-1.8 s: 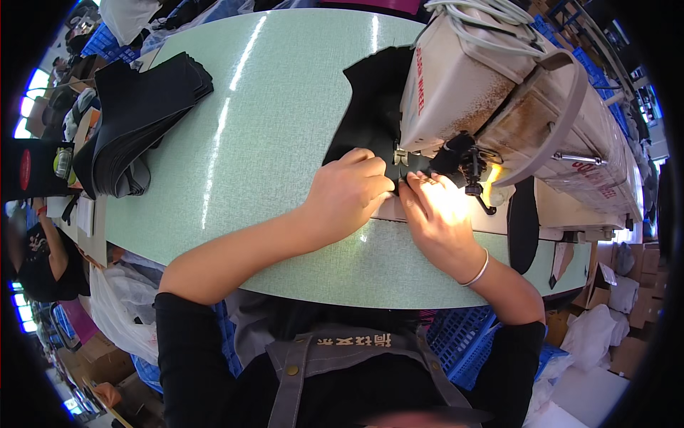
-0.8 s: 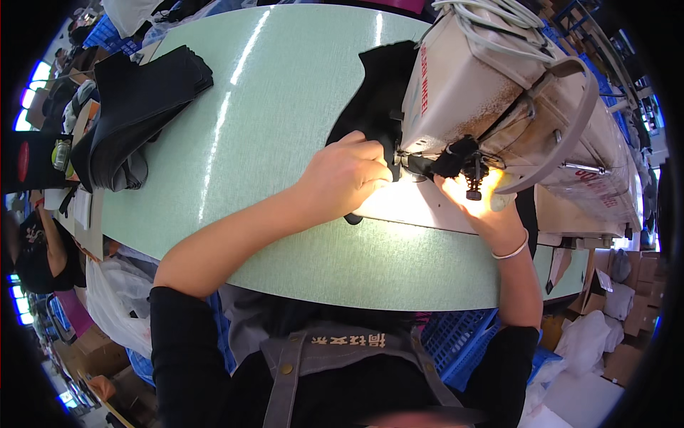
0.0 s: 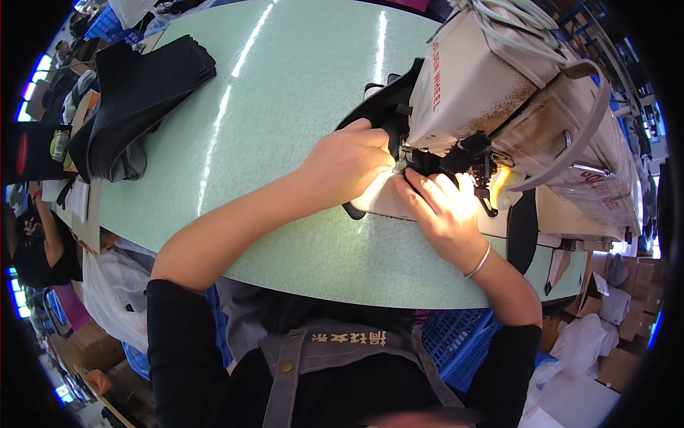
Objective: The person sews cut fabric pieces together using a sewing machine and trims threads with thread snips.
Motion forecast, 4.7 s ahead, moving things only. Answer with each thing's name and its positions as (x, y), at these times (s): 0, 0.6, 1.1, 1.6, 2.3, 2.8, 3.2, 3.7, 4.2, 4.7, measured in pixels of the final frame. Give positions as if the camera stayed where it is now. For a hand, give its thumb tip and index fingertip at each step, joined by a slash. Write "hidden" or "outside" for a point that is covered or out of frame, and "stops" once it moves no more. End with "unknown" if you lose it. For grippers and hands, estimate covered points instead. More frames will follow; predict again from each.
black and gray sewn boot lining: (383, 109) (391, 94) (383, 103) (380, 103) (384, 116) (385, 124) (384, 124) (385, 110) (390, 95) (394, 87)
left hand: (383, 169)/(386, 163) (375, 151)/(382, 145) (351, 177)/(351, 182) (360, 185)/(360, 183) (340, 178)/(362, 177) (355, 195)/(373, 192) (368, 208)/(385, 196) (375, 190)/(391, 178) (376, 170)/(390, 158) (377, 168)/(389, 153)
right hand: (418, 208)/(404, 178) (419, 201)/(405, 171) (424, 184)/(422, 164) (428, 184)/(419, 161) (448, 182)/(442, 169) (439, 195)/(426, 178) (426, 208)/(417, 184) (431, 200)/(414, 180) (429, 183)/(419, 165) (431, 176)/(421, 157)

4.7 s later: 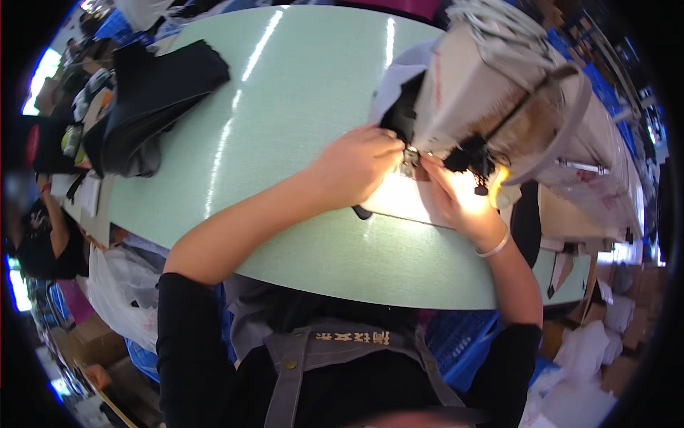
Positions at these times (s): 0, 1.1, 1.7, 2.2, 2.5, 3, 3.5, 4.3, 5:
black and gray sewn boot lining: (401, 94) (401, 95) (401, 95) (401, 95) (401, 95) (401, 95) (401, 95) (401, 95) (441, 37)
large black boot upper fabric piece: (158, 91) (162, 88) (292, 237) (309, 251) (315, 247) (319, 245) (320, 244) (327, 209) (312, 201)
black sole-shaped fabric piece: (526, 223) (523, 228) (521, 220) (513, 221) (515, 220) (514, 218) (518, 218) (428, 251) (433, 228)
left hand: (384, 171)/(396, 157) (145, 72)/(142, 63) (363, 235)/(392, 181) (388, 242)/(398, 180) (394, 232)/(397, 174) (397, 229)/(399, 173) (379, 247)/(397, 171) (382, 247)/(400, 175) (410, 86)/(426, 77)
right hand: (436, 180)/(427, 161) (521, 166)/(536, 143) (437, 204)/(421, 178) (435, 208)/(420, 178) (436, 202)/(419, 167) (434, 194)/(420, 173) (435, 195)/(425, 177) (426, 203)/(418, 183) (494, 193)/(496, 178)

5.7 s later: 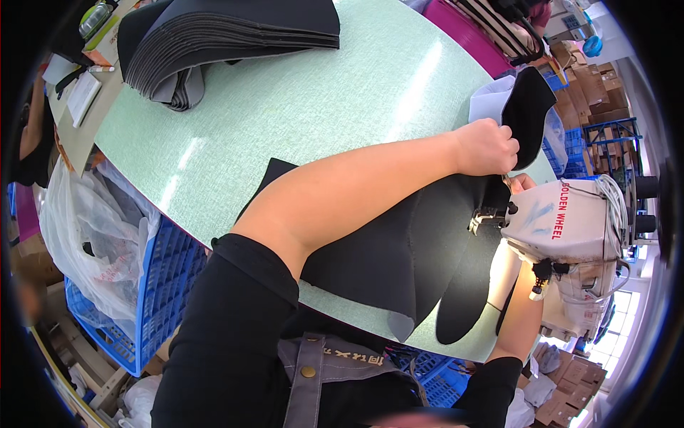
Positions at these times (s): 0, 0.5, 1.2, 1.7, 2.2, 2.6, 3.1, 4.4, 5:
black and gray sewn boot lining: (518, 112) (519, 114) (509, 91) (445, 379) (418, 404) (423, 406) (345, 326) (577, 367) hidden
large black boot upper fabric piece: (379, 241) (379, 241) (379, 241) (379, 241) (379, 241) (379, 241) (379, 241) (379, 241) (391, 195)
black sole-shaped fabric piece: (468, 278) (468, 278) (468, 278) (468, 278) (468, 278) (468, 278) (468, 278) (468, 278) (462, 298)
left hand: (496, 160)/(493, 158) (493, 158)/(490, 155) (503, 77)/(482, 71) (374, 295)/(407, 246) (331, 394)/(393, 301) (323, 363)/(385, 281) (414, 305)/(447, 255) (438, 278)/(456, 272) (397, 283)/(447, 231)
right hand: (513, 185)/(509, 192) (509, 188)/(508, 185) (491, 291)/(507, 278) (463, 292)/(493, 268) (461, 229)/(474, 210) (426, 380)/(428, 380) (308, 358)/(307, 351) (559, 395)/(560, 397) (443, 265)/(460, 238)

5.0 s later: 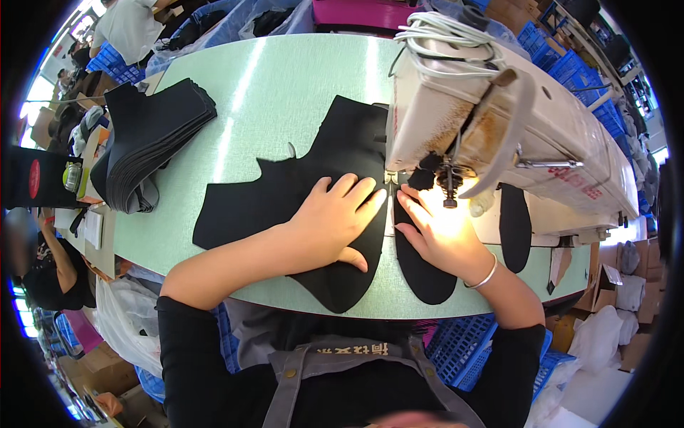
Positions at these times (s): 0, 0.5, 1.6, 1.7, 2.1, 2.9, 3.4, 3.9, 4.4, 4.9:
large black boot upper fabric piece: (310, 193) (315, 188) (317, 147) (317, 143) (317, 132) (319, 128) (315, 146) (315, 146) (313, 135) (350, 106)
black sole-shaped fabric piece: (422, 251) (419, 245) (419, 210) (418, 208) (416, 201) (412, 193) (409, 182) (409, 187) (410, 185) (445, 167)
left hand: (359, 264)/(380, 195) (363, 262)/(390, 201) (356, 240)/(358, 241) (355, 237)/(357, 237) (360, 221)/(366, 221) (368, 199)/(372, 199) (374, 208)/(373, 207) (374, 201)/(377, 197) (356, 198)/(359, 195) (362, 180)/(369, 164)
right hand: (402, 228)/(401, 195) (405, 225)/(404, 191) (416, 216)/(410, 187) (417, 216)/(409, 188) (417, 214)/(408, 189) (422, 208)/(410, 190) (425, 208)/(404, 190) (420, 210)/(398, 193) (432, 195)/(422, 180) (473, 177)/(458, 168)

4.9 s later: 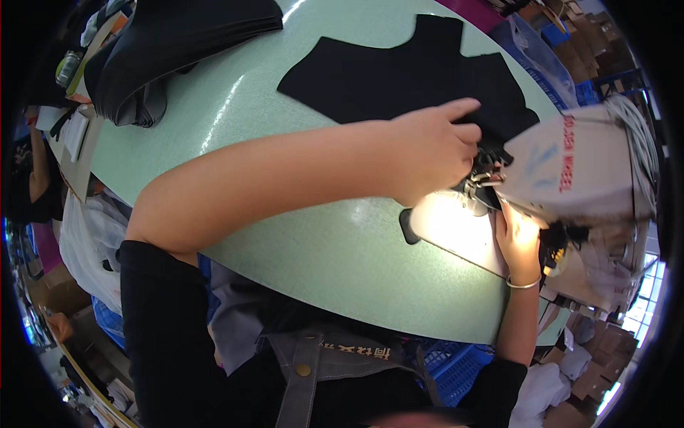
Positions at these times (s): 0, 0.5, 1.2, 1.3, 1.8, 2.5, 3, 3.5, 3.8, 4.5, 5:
large black boot upper fabric piece: (411, 80) (391, 93) (397, 85) (390, 95) (388, 104) (387, 108) (387, 109) (389, 108) (391, 106) (404, 87) (397, 79)
black sole-shaped fabric piece: (492, 187) (530, 154) (530, 155) (532, 153) (530, 148) (529, 143) (535, 152) (534, 151) (528, 142) hidden hidden
left hand: (432, 174)/(445, 160) (440, 168)/(441, 164) (437, 173)/(442, 167) (432, 172)/(439, 168) (432, 168)/(437, 160) (428, 166)/(437, 159) (432, 168)/(440, 158) (437, 165)/(444, 157) (433, 167)/(438, 163) (430, 172)/(452, 173) (421, 169)/(455, 164)
right hand: (513, 209)/(502, 194) (493, 185)/(502, 183) (497, 177)/(493, 179) (502, 176)/(496, 177) (520, 176)/(511, 169) (527, 170)/(519, 161) (532, 193)/(525, 177) (524, 192)/(518, 172) (504, 179)/(500, 160) (560, 312)/(572, 302) (621, 293)/(620, 285)

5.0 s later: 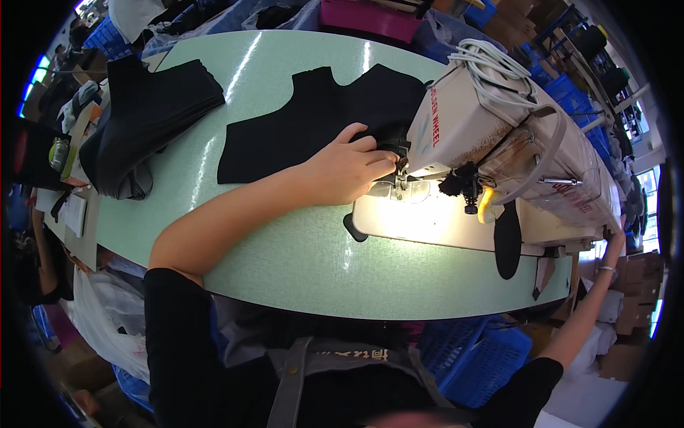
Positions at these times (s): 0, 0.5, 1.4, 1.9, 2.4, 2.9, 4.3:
large black boot upper fabric piece: (321, 116) (326, 117) (278, 139) (279, 140) (279, 140) (283, 131) (337, 102)
black sole-shaped fabric piece: hidden hidden (354, 126) (359, 128) (364, 125) (368, 127) (419, 124)
black thread snips: hidden hidden (466, 224) (384, 182) (374, 179) (451, 221) hidden
left hand: (364, 182)/(389, 168) (364, 180)/(390, 166) (328, 193)/(336, 154) (331, 195)/(339, 147) (331, 194)/(340, 148) (332, 189)/(344, 158) (378, 163)/(395, 147)
right hand: (619, 218)/(616, 212) (630, 216)/(628, 214) (477, 223)/(473, 219) (385, 201)/(393, 182) (374, 195)/(382, 179) (444, 229)/(453, 214) (447, 178)/(438, 166)

